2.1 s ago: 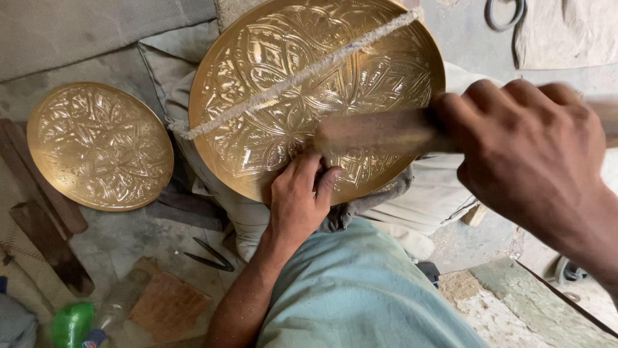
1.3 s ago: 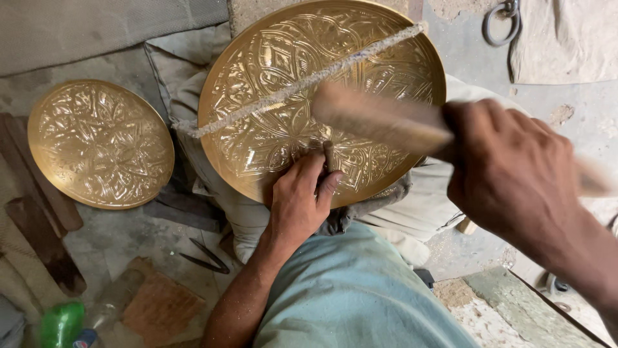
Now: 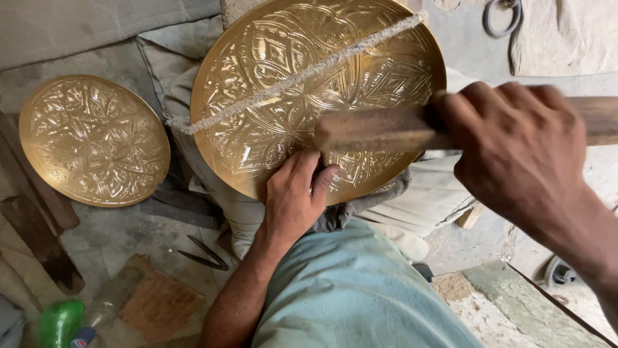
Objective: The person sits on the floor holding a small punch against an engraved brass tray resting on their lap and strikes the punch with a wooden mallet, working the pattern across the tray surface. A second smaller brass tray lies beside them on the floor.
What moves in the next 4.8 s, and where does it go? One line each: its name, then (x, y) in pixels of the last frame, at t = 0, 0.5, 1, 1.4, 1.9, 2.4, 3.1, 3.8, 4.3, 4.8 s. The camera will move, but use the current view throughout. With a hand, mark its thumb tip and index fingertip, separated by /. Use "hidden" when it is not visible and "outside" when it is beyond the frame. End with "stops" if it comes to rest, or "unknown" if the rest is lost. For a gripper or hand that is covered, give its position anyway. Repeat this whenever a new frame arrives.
wooden mallet: (473, 126) (472, 127) (470, 127) (466, 138) (457, 152) (490, 168) (492, 177) (500, 158) (435, 144) (429, 130)
small metal punch: (323, 162) (323, 162) (322, 162) (323, 163) (327, 156) (191, 181) (243, 201) (307, 166) (304, 172) (305, 173)
left hand: (336, 168)/(322, 154) (334, 167)/(321, 153) (335, 166)/(322, 153) (336, 167)/(324, 153) (336, 165)/(328, 147) (213, 182)/(197, 168) (256, 198)/(242, 195) (325, 163)/(309, 152) (325, 165)/(311, 156) (328, 164)/(312, 156)
right hand: (462, 121)/(449, 109) (461, 126)/(456, 109) (456, 121)/(450, 110) (464, 141)/(452, 122) (465, 153)/(462, 126) (460, 186)/(480, 168) (459, 199)/(470, 176) (465, 188)/(492, 160) (451, 152)/(404, 79) (466, 129)/(401, 70)

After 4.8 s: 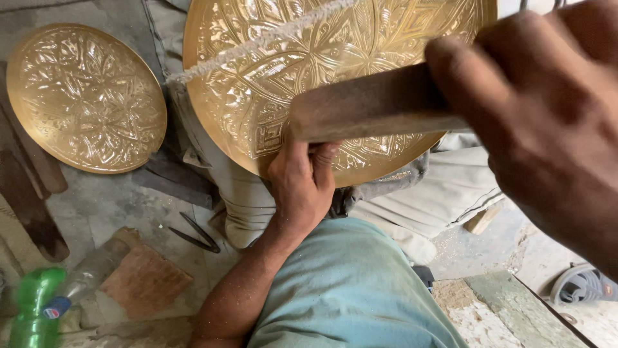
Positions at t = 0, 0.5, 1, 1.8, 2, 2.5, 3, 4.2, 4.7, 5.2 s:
wooden mallet: (473, 95) (481, 102) (473, 112) (528, 112) (522, 106) (533, 115) (493, 91) (467, 72) (482, 47) (488, 87)
small metal punch: (312, 149) (313, 151) (313, 143) (313, 128) (317, 125) (323, 135) (323, 129) stops
left hand: (339, 140)/(321, 130) (335, 141)/(321, 130) (330, 146)/(321, 131) (332, 142)/(317, 123) (339, 137)/(322, 115) (340, 143)/(327, 123) (337, 139)/(325, 123) (340, 137)/(327, 127) (337, 138)/(325, 125) (337, 139)/(324, 113)
right hand: (519, 97)/(450, 8) (517, 118)/(458, 31) (507, 132)/(462, 50) (546, 138)/(534, 72) (542, 123)/(532, 64) (502, 112)/(476, 70) (496, 99)/(497, 47) (497, 100)/(490, 34) (487, 106)/(502, 26) (507, 106)/(501, 24)

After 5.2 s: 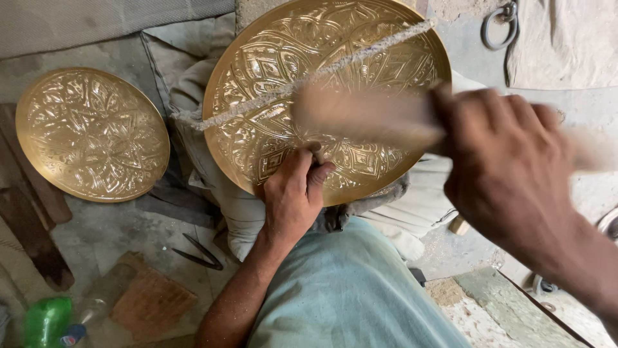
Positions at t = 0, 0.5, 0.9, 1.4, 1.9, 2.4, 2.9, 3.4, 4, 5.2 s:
wooden mallet: (449, 126) (440, 117) (458, 137) (452, 125) (458, 128) (454, 119) (441, 112) (454, 150) (451, 155) (464, 135)
right hand: (465, 139)/(453, 80) (461, 144)/(450, 92) (467, 152)/(464, 99) (464, 131)/(438, 96) (462, 134)/(438, 96) (458, 124)/(431, 84) (468, 142)/(434, 95) (448, 161)/(428, 116) (462, 175)/(447, 116) (468, 155)/(463, 109)

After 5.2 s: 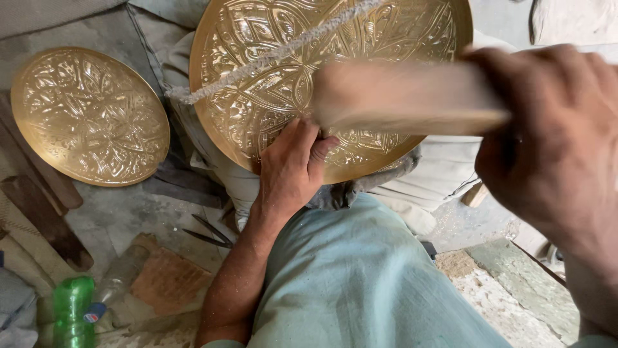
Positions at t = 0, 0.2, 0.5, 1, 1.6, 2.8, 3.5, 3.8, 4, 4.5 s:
wooden mallet: (483, 99) (474, 109) (467, 100) (476, 128) (513, 140) (499, 105) (486, 100) (467, 96) (486, 119) (487, 158)
small metal punch: (324, 133) (323, 137) (325, 128) (325, 133) (197, 183) (289, 139) (303, 137) (333, 119) (351, 123) (355, 123)
left hand: (336, 137)/(326, 124) (335, 136)/(325, 117) (336, 138)/(327, 121) (334, 138)/(326, 120) (211, 181)/(195, 167) (315, 138)/(298, 136) (330, 134)/(309, 135) (342, 136)/(330, 116) (346, 138)/(351, 116) (350, 137)/(357, 115)
right hand: (487, 122)/(483, 68) (479, 122)/(459, 74) (488, 128)/(469, 65) (483, 132)/(465, 90) (484, 132)/(500, 126) (500, 131)/(527, 91) (425, 98)/(426, 76) (488, 108)/(487, 79) (494, 144)/(505, 106) (467, 183)/(495, 154)

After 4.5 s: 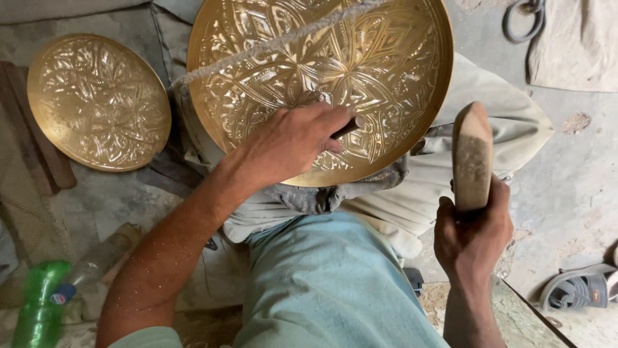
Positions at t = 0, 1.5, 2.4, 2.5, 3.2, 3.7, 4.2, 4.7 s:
wooden mallet: (472, 179) (457, 163) (471, 152) (469, 149) (476, 131) (458, 123) (452, 113) (414, 93)
small metal punch: (345, 129) (336, 138) (343, 133) (330, 133) (306, 142) (289, 149) (293, 153) (303, 126)
left hand: (339, 142)/(347, 120) (334, 138)/(344, 125) (332, 137)/(349, 123) (335, 142)/(338, 124) (324, 142)/(312, 127) (311, 136)/(299, 115) (316, 141)/(305, 129) (321, 136)/(307, 121)
right hand: (451, 201)/(480, 175) (461, 169)/(471, 133) (473, 162)/(484, 128) (464, 137)/(469, 113) (430, 111)/(431, 95) (467, 117)/(458, 83) (439, 106)/(429, 70) (449, 100)/(432, 80)

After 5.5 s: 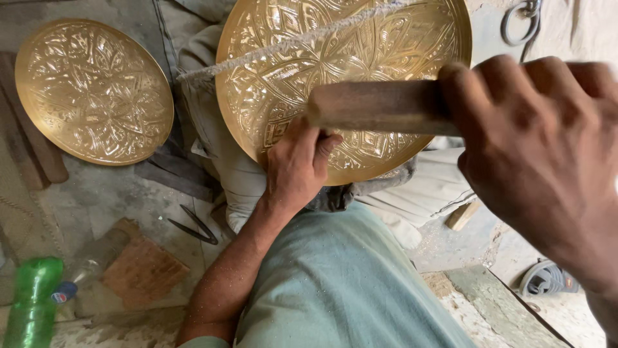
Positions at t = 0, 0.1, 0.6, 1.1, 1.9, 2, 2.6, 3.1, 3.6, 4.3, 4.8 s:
wooden mallet: (468, 106) (452, 99) (483, 92) (447, 83) (447, 78) (453, 100) (450, 107) (503, 134) (439, 113) (480, 149) (508, 164)
small metal punch: (326, 132) (325, 129) (324, 124) (324, 121) (325, 122) (325, 128) (328, 124) (367, 132) (315, 140) (355, 135) (371, 142)
left hand: (339, 135)/(326, 110) (341, 135)/(326, 125) (338, 134)/(323, 124) (336, 135)/(326, 113) (337, 135)/(327, 116) (337, 137)/(326, 101) (337, 141)/(330, 120) (350, 135)/(364, 122) (333, 141)/(318, 136) (346, 135)/(366, 123) (352, 141)/(368, 131)
right hand: (480, 109)/(471, 72) (476, 110)/(471, 72) (505, 98)/(493, 81) (462, 104)/(453, 65) (473, 118)/(461, 81) (470, 113)/(458, 73) (478, 132)/(472, 98) (492, 165)/(500, 133) (464, 137)/(441, 92) (492, 148)/(494, 118) (473, 192)/(483, 171)

